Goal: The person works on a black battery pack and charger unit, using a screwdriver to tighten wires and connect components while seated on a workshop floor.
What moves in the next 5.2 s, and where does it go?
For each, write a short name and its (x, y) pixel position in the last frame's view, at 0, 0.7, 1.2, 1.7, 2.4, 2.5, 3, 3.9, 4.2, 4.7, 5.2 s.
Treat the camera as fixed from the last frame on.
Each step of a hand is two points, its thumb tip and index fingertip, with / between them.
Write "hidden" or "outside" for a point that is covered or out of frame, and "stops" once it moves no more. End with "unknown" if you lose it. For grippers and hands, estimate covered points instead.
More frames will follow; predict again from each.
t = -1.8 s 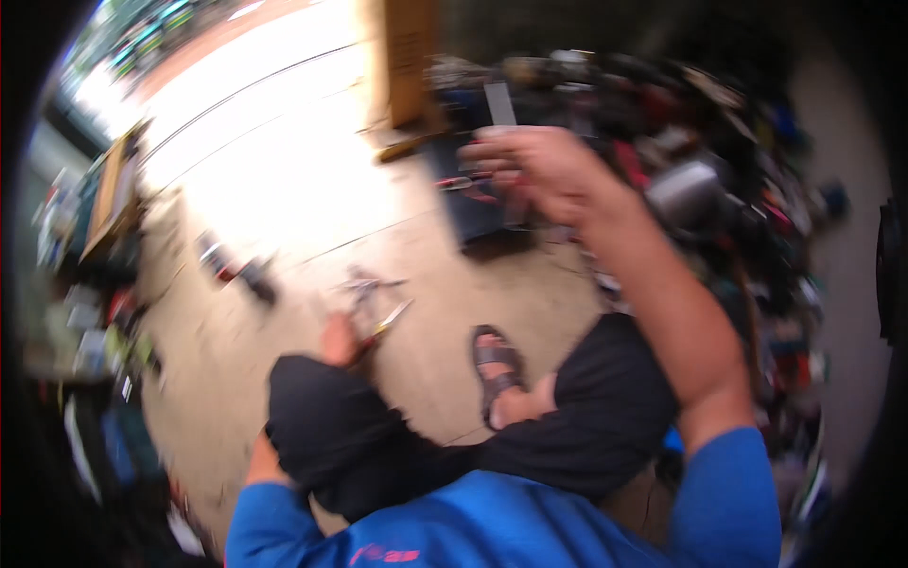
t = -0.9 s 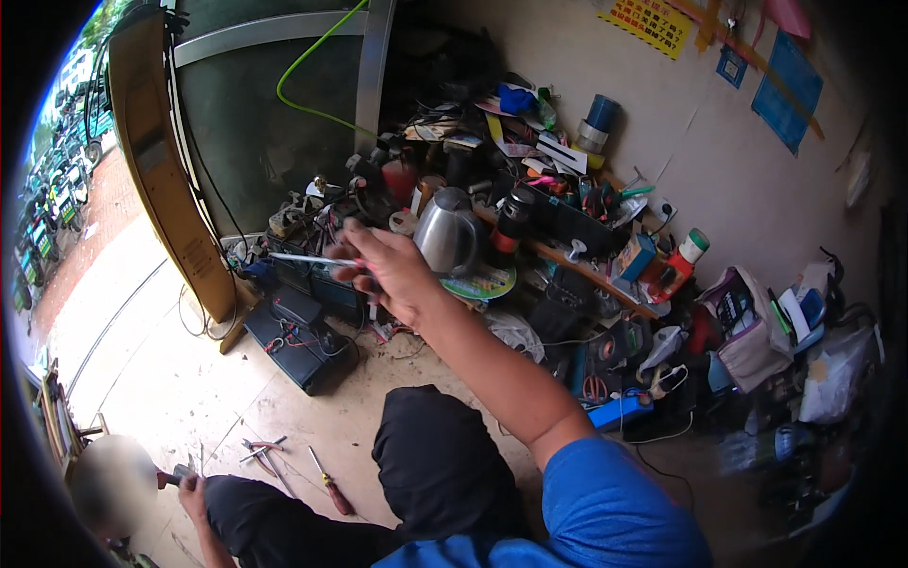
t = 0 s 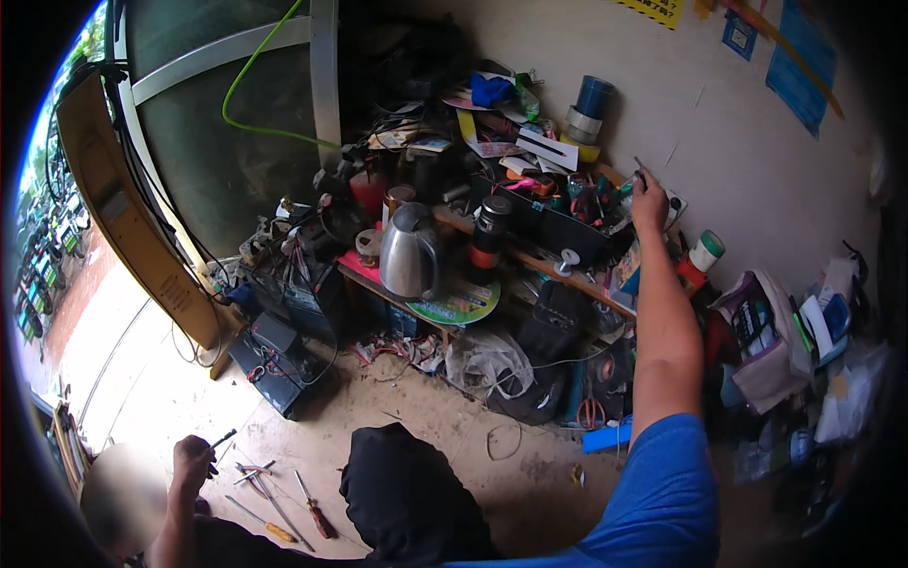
silver L-shaped wrench: (221, 440) (251, 405) (374, 366) (438, 372) (665, 201) (663, 207) hidden hidden hidden hidden hidden
red-handled scissors: (590, 410) (590, 410) (590, 410) (590, 410) (590, 410) (590, 410) (590, 410) (590, 410) (600, 410) (587, 286) (539, 180)
left hand: (211, 451)/(210, 452) (241, 417)/(241, 413) (355, 379)/(357, 376) (313, 409)/(314, 393) (217, 461)/(227, 467) (219, 463)/(228, 471) (216, 460)/(225, 467) (214, 450)/(225, 454) (220, 463)/(227, 460) (203, 477)/(214, 479) (184, 510)/(199, 515)
right hand: (639, 175)/(643, 169) (476, 252)/(474, 232) (403, 358)/(394, 353) (476, 367)/(469, 364) (665, 201)/(664, 206) (664, 205)/(666, 211) (672, 199)/(672, 194) (578, 439)/(591, 421) (590, 417)/(593, 401) (597, 306)/(598, 294) (550, 178)/(545, 173)

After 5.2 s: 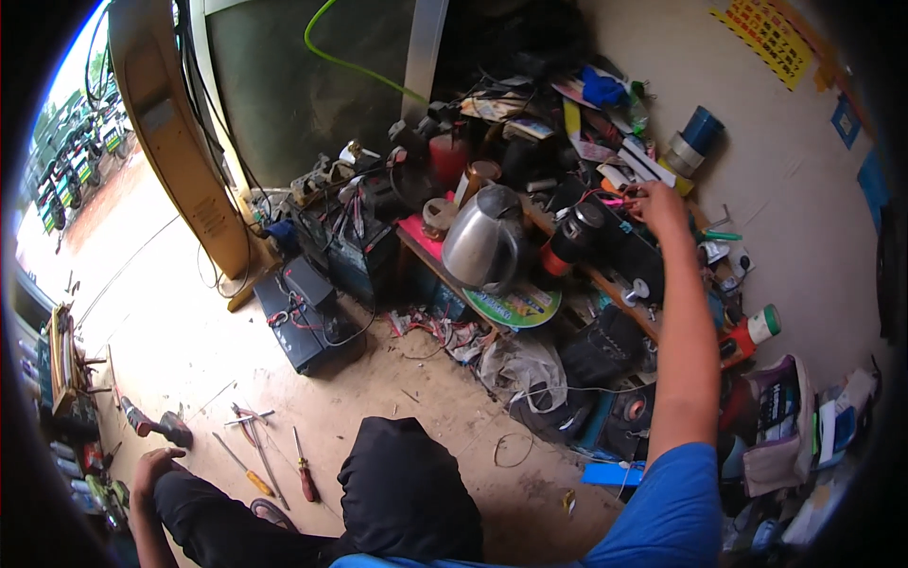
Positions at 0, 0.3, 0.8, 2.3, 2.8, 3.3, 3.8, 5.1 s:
red-handled screwdriver: (304, 467) (304, 467) (304, 467) (304, 467) (304, 467) (317, 467) (287, 437) hidden
red-handled cutting pliers: (245, 417) (245, 417) (245, 417) (245, 417) (245, 417) (245, 417) (245, 417) (264, 430)
left hand: (167, 449)/(182, 455) (160, 464)/(174, 468) (158, 467)/(171, 471) (188, 557)/(209, 553) (184, 553)/(204, 554) unknown
right hand: (643, 201)/(639, 194) (628, 191)/(627, 185) (632, 189)/(626, 183) (370, 439)/(372, 431) (316, 465)/(321, 460) (315, 466)/(325, 466) (277, 429)/(285, 424) (261, 444)/(272, 439)

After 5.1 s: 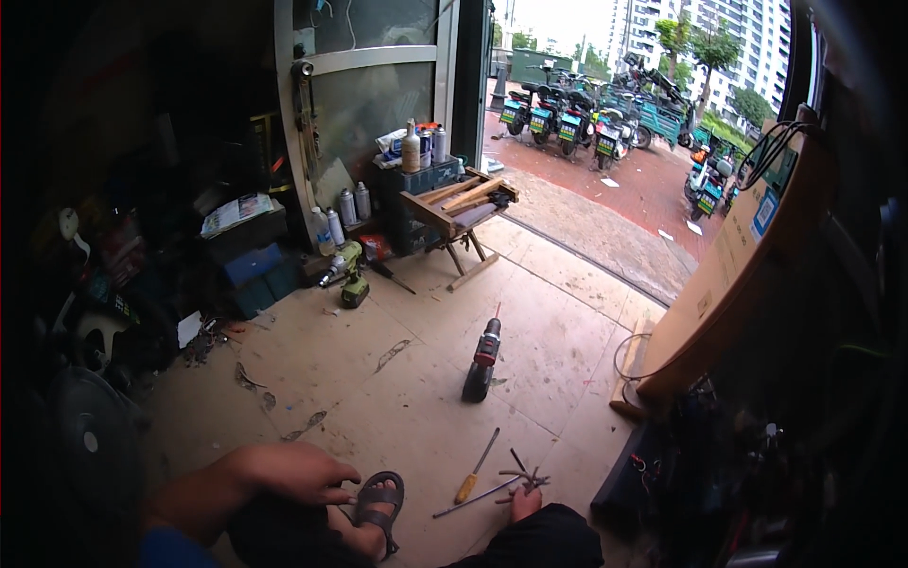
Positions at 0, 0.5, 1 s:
red-handled cutting pliers: (526, 481) (508, 483) (502, 476)

